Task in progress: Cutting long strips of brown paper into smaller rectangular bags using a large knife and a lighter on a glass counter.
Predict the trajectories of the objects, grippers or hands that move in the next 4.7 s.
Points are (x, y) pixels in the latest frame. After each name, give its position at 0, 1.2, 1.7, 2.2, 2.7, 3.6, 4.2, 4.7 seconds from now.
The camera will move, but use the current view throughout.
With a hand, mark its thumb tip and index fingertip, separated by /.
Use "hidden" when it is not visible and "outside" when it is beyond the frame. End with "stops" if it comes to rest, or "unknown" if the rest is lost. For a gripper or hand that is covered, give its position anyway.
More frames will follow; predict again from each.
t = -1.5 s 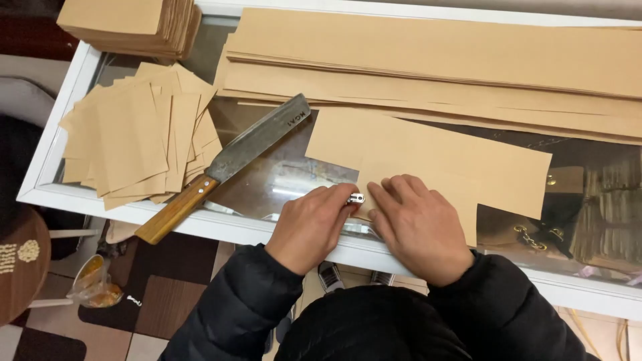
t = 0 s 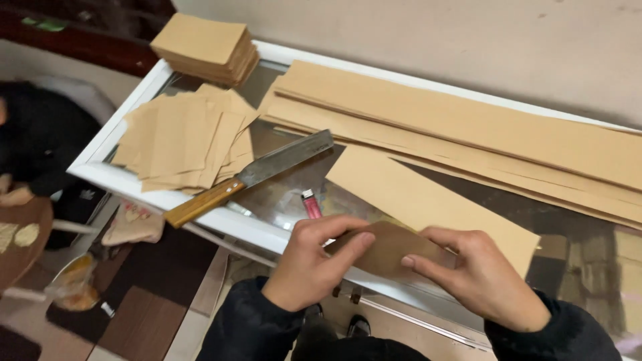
large knife with wooden handle: (256, 174) (271, 180) (283, 202) (277, 203) (276, 203) (329, 203) (301, 205) (318, 204)
folded brown paper piece: (391, 251) (425, 227) (430, 228) (429, 225) (426, 222) (396, 233) (418, 236) (410, 240)
left hand: (372, 237)/(374, 228) (260, 205)/(249, 166) (272, 226)/(259, 195) (268, 226)/(256, 197) (268, 226)/(255, 195) (325, 220)/(311, 189) (294, 225)/(286, 190) (310, 226)/(300, 192)
right hand: (401, 260)/(415, 266) (430, 228)/(418, 235) (434, 226)/(424, 233) (435, 224)/(425, 230) (431, 221)/(423, 227) (402, 238)/(395, 240) (425, 238)/(417, 244) (419, 245)/(410, 249)

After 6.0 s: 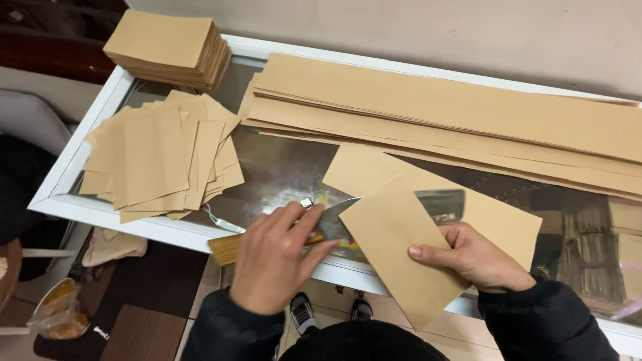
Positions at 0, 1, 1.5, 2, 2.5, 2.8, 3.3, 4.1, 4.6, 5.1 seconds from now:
large knife with wooden handle: (336, 223) (334, 217) (258, 193) (271, 182) (269, 189) stops
folded brown paper piece: (403, 251) (411, 255) (421, 259) (376, 224) (195, 178) (145, 160) stops
short brown paper strip: (441, 186) (441, 186) (441, 186) (441, 186) (441, 186) (441, 186) (429, 189) (437, 221) (380, 217) (372, 215)
left hand: (338, 244)/(321, 209) (330, 241)/(316, 203) (255, 222)/(231, 189) (278, 203)/(246, 174) (151, 207)/(113, 166) (101, 181)/(45, 154) (259, 234)/(252, 216) (363, 256)/(356, 238) (298, 201)/(310, 210) (302, 212)/(309, 232)
right hand: (412, 252)/(405, 260) (419, 257)/(407, 257) (429, 262)/(421, 267) (377, 224)/(361, 235) (285, 222)/(269, 212) (358, 198)/(347, 187) (411, 215)/(437, 170) (461, 207)/(458, 211) (483, 251)/(465, 249) (456, 237)/(461, 252)

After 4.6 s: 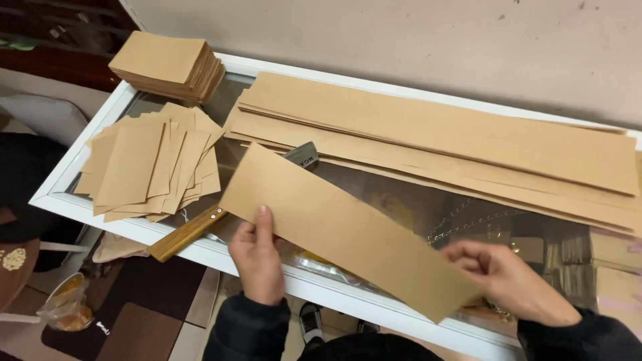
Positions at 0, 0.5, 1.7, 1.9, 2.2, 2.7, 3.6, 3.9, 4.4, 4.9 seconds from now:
red lighter: (268, 226) (268, 226) (268, 226) (268, 226) (268, 226) (268, 226) (268, 226) (268, 226) (297, 216) (316, 209)
short brown paper strip: (346, 231) (339, 228) (377, 243) (378, 243) (377, 244) (376, 244) (374, 237) (367, 236) (364, 238) (362, 239)
left hand: (263, 210)/(276, 219) (265, 221)/(272, 240) (332, 250)/(336, 213) (331, 252)/(339, 214) (332, 251)/(337, 213) (332, 249)/(337, 214) (343, 253)/(337, 219) (306, 244)/(303, 215) (295, 226)/(292, 216) (315, 214)/(319, 207)
right hand: (447, 272)/(431, 269) (425, 257)/(430, 272) (418, 253)/(425, 265) (419, 253)/(425, 265) (420, 253)/(425, 264) (419, 253)/(424, 262) (343, 241)/(345, 217) (336, 239)/(338, 217) (324, 246)/(326, 222) (325, 246)/(326, 226)

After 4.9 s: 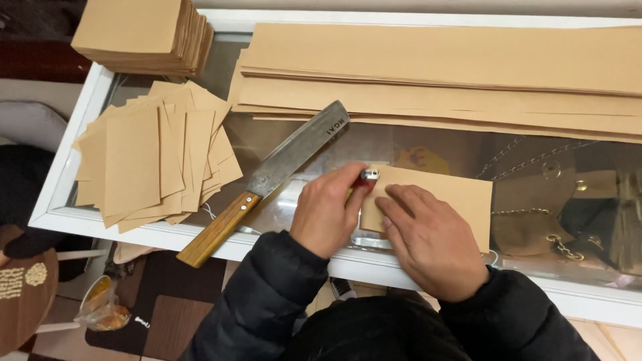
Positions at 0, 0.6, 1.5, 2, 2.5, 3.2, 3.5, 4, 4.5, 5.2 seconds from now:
large knife with wooden handle: (271, 178) (271, 178) (271, 178) (271, 178) (271, 178) (270, 176) (252, 183) (258, 214) (269, 220) (316, 199)
red lighter: (365, 180) (369, 164) (319, 216) (317, 223) stops
short brown paper strip: (426, 208) (426, 210) (423, 189) (409, 199) (354, 279) (396, 207) (416, 210) (434, 194) (443, 196) (395, 211)
left hand: (365, 187)/(368, 178) (362, 171)/(363, 167) (335, 232)/(301, 185) (353, 288)/(290, 223) (298, 293)/(300, 292) (273, 207)/(242, 174) (245, 210)/(226, 172) (250, 244)/(228, 219) (262, 250)/(241, 223) (320, 225)/(294, 197)
right hand: (384, 222)/(379, 199) (384, 217)/(380, 197) (439, 208)/(453, 169) (441, 208)/(443, 193) (368, 275)/(369, 271) (396, 215)/(388, 220) (419, 215)/(404, 220) (441, 195)/(427, 202) (448, 197)/(438, 202) (397, 222)/(394, 224)

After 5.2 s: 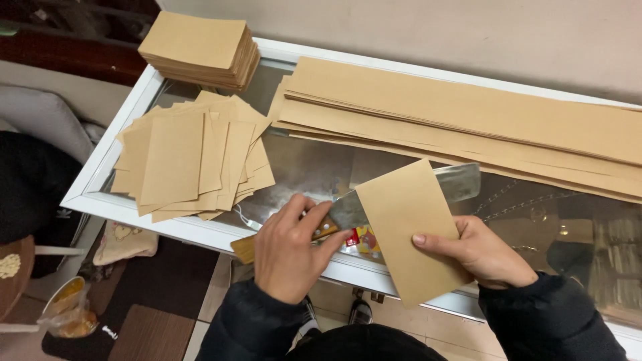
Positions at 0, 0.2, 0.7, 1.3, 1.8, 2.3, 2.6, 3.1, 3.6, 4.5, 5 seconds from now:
large knife with wooden handle: (349, 211) (352, 208) (327, 218) (350, 214) (313, 219) (350, 215) (320, 218) (348, 215) (297, 192) (241, 201) (279, 196)
short brown paper strip: (413, 231) (415, 231) (437, 231) (416, 233) (442, 235) (411, 242) (426, 244) (416, 251) (424, 260) (307, 196) (225, 146)
left hand: (351, 234)/(330, 206) (352, 229)/(332, 206) (320, 245)/(301, 214) (348, 235)/(329, 205) (306, 245)/(286, 212) (353, 237)/(332, 204) (314, 243)/(295, 210) (348, 237)/(329, 205) (291, 221)/(270, 187) (269, 220)/(242, 172) (259, 206)/(235, 179)
right hand: (416, 240)/(410, 243) (418, 241)/(412, 243) (442, 237)/(435, 242) (422, 240)/(414, 246) (447, 241)/(438, 243) (418, 249)/(408, 252) (433, 250)/(421, 254) (424, 256)/(411, 257) (431, 268)/(423, 269) (347, 212)/(330, 209) (409, 178)/(391, 171)

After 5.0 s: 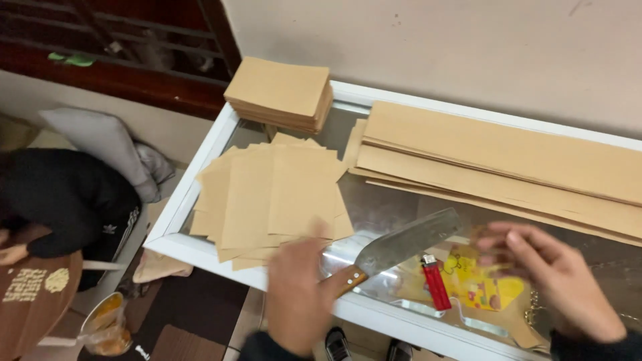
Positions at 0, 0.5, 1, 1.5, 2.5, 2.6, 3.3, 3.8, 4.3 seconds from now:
large knife with wooden handle: (376, 258) (340, 254) stops
long brown paper strip: (522, 152) (554, 161) (566, 157) (616, 169) (570, 321) (566, 319) (641, 350) (569, 318) (584, 317)
left hand: (353, 267)/(326, 235) (331, 278)/(311, 246) (455, 306)/(441, 282) (458, 310)/(444, 280) (406, 279)/(408, 225) (407, 250)/(388, 236) (512, 333)/(561, 286) (519, 335)/(540, 295) (560, 346)/(617, 304)
right hand: (511, 242)/(484, 230) (475, 171)/(486, 163) (488, 160)/(494, 164) (522, 155)/(534, 158) (596, 324)/(609, 288) outside outside outside outside

